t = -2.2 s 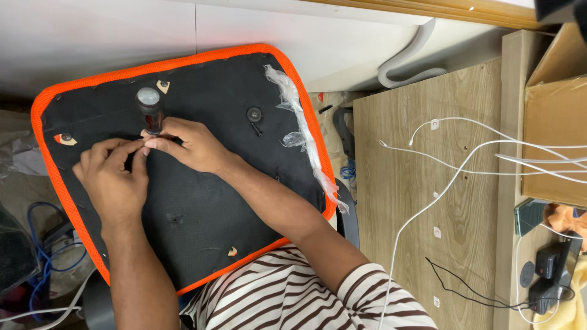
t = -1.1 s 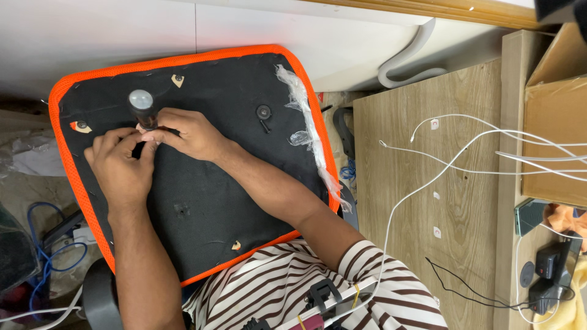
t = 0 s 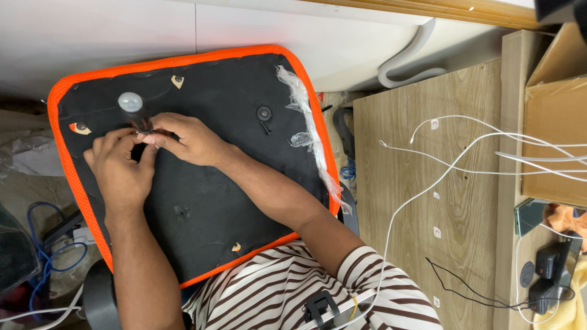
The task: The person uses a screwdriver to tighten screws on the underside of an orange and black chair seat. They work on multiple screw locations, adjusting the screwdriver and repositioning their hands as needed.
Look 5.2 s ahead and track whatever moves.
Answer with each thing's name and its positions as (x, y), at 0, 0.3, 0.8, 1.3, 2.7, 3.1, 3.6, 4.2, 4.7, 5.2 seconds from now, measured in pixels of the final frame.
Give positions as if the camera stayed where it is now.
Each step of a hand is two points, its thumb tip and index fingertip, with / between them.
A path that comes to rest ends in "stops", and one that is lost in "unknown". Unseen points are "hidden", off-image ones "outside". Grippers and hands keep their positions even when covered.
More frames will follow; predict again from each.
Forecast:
red and black screwdriver: (138, 116) (164, 105) (179, 80) (168, 81) (192, 117) (202, 124) (200, 122) (186, 119) (172, 95) (179, 110)
orange and black chair seat: (194, 169) (195, 169) (193, 169) (190, 168) (195, 178) (200, 181) (199, 180) (191, 179) (188, 166) (191, 165)
silver screw: hidden (152, 139) (149, 140) (149, 142) (157, 155) (163, 159) (162, 157) (153, 159) (147, 140) (148, 137)
left hand: (155, 147)/(144, 140) (165, 144)/(145, 136) (155, 141)/(143, 141) (149, 148)/(143, 144) (163, 158)/(152, 159) (172, 162)/(155, 164) (166, 163)/(158, 162) (167, 166)/(153, 152) (149, 152)/(134, 123) (154, 144)/(134, 134)
right hand: (149, 141)/(142, 132) (152, 135)/(149, 128) (164, 124)/(157, 117) (155, 128)/(149, 119) (173, 141)/(174, 146) (182, 147)/(184, 151) (180, 148)/(182, 150) (166, 145)/(167, 149) (152, 119)/(153, 121) (152, 139)/(148, 116)

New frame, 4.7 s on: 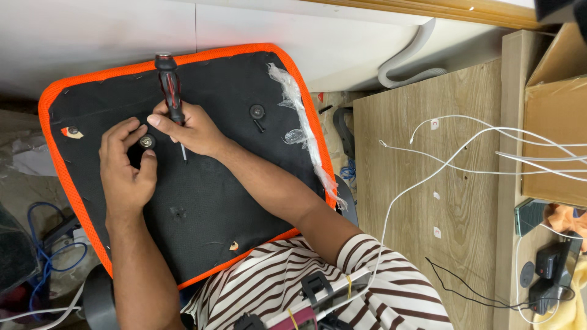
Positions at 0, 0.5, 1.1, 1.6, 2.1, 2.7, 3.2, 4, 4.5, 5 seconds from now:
red and black screwdriver: (172, 96) (178, 112) (163, 112) (168, 107) (171, 107) (174, 102) (192, 112) (216, 136) (211, 140) (214, 149)
silver screw: (147, 141) (147, 138) (148, 141) (149, 144) (147, 143) (147, 140) (149, 143) (147, 146) (148, 151) (147, 157)
left hand: (149, 153)/(134, 124) (154, 145)/(134, 135) (153, 154)/(144, 146) (163, 154)/(135, 144) (155, 147)/(136, 144) (152, 157)/(150, 142) (155, 156)/(141, 136) (148, 160)/(141, 144) (148, 161)/(143, 149) (146, 169)/(142, 163)
right hand: (152, 120)/(153, 123) (152, 140)/(148, 118) (147, 148)/(140, 123) (149, 142)/(146, 121) (152, 141)/(149, 121) (153, 132)/(153, 117) (166, 141)/(167, 126) (187, 163)/(187, 150) (183, 171)/(183, 157) (185, 180)/(185, 166)

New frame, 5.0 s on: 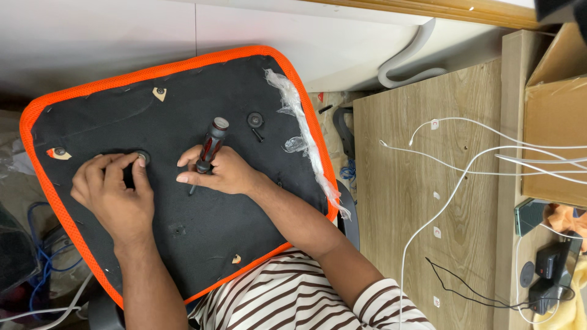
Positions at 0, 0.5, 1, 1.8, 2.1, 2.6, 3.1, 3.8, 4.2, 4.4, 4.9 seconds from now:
red and black screwdriver: (210, 149) (218, 163) (158, 143) (148, 114) (154, 108) (124, 140) (134, 109) (92, 111) (115, 119) (130, 97) (127, 116)
orange and black chair seat: (182, 177) (185, 182) (184, 182) (183, 165) stops
silver screw: (141, 158) (149, 167) (146, 174) (143, 150) (142, 141) hidden hidden hidden hidden (140, 141) (140, 142)
left hand: (141, 170)/(136, 164) (145, 175)/(146, 168) (154, 183)/(138, 178) (141, 151)/(135, 146) (144, 145)/(136, 141) (146, 147)/(133, 145) (152, 149)/(136, 145) (152, 141)/(119, 131) (147, 146)/(114, 129) stops
right hand: (181, 182)/(181, 167) (190, 195)/(188, 178) (137, 173)/(134, 153) (137, 146)/(119, 121) (144, 133)/(126, 126) (139, 147)/(138, 139) (138, 140)/(139, 134) (127, 142)/(122, 131) (127, 142)/(128, 127) (134, 136)/(116, 120) (135, 140)/(123, 137)

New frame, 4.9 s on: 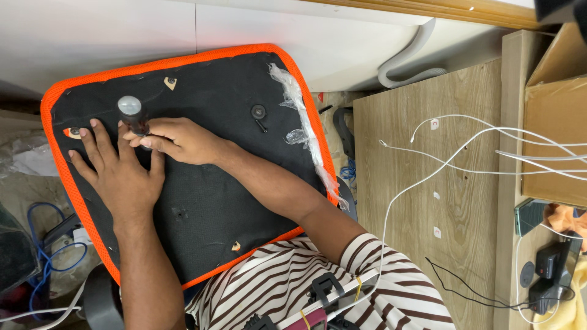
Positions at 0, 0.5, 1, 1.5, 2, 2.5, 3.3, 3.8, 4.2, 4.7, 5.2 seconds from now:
red and black screwdriver: (135, 119) (141, 113) (125, 117) (145, 103) (137, 95) (142, 106) (166, 90) (154, 100) (119, 118) (126, 112) (123, 112)
left hand: (156, 147)/(122, 130) (157, 149)/(122, 132) (158, 148)/(123, 132) (156, 150)/(122, 133) (156, 147)/(130, 126) (156, 152)/(147, 132) (156, 154)/(140, 143) stops
right hand: (141, 143)/(131, 140) (143, 140)/(133, 135) (142, 143)/(141, 136) (142, 138)/(134, 134) (145, 149)/(148, 146) (143, 148)/(160, 155) (154, 133)/(149, 123) (151, 138)/(147, 128) (139, 144)/(136, 132) (140, 144)/(139, 137) (144, 144)/(131, 135)

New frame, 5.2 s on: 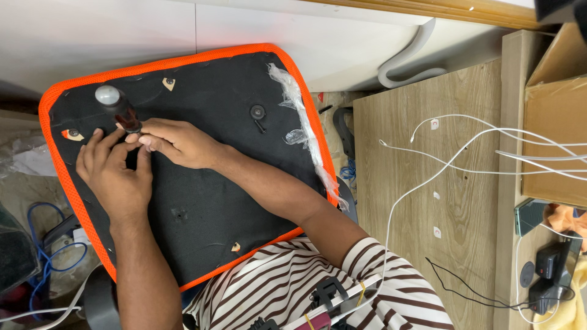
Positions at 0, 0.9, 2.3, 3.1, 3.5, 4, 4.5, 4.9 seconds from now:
red and black screwdriver: (122, 111) (146, 113) (137, 124) (159, 99) (156, 100) stops
right hand: (142, 143)/(129, 134) (148, 142)/(131, 127) (143, 144)/(131, 136) (153, 133)/(144, 123) (152, 134)/(144, 125) stops

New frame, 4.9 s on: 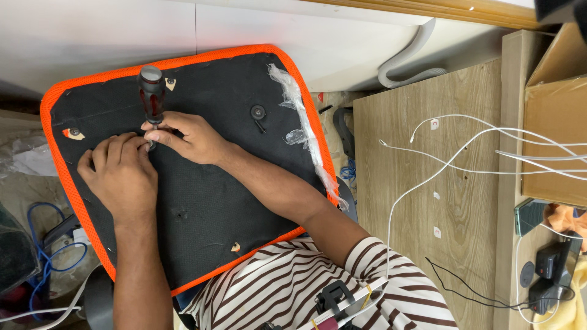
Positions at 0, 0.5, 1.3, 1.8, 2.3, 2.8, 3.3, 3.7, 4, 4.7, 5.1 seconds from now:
red and black screwdriver: (152, 99) (162, 100) (295, 51) (292, 51) (286, 52) (274, 52) (269, 74) (265, 82) (268, 73) (259, 73) (254, 73)
orange and black chair seat: (190, 167) (190, 167) (184, 171) (186, 171) (183, 171) (175, 172) stops
silver screw: (150, 144) (150, 143) (135, 155) stops
black screw: (260, 126) (260, 126) (260, 126) (254, 122) (247, 119) (244, 115) stops
left hand: (141, 153)/(139, 150) (142, 145)/(139, 144) (264, 129)/(252, 106) (262, 127)/(259, 116) (244, 121)/(242, 118) (228, 132)/(227, 127) (246, 119)/(233, 108) (244, 119)/(237, 107) (244, 121)/(238, 108) (242, 126)/(237, 112) (240, 126)/(236, 112)
right hand: (152, 137)/(146, 128) (158, 135)/(151, 126) (267, 82)/(263, 80) (265, 79)/(260, 75) (256, 80)/(250, 77) (250, 88)/(248, 88) (251, 102)/(247, 99) (250, 104)/(245, 100) (246, 102)/(250, 99) (249, 102)/(249, 103) (247, 103)/(245, 101)

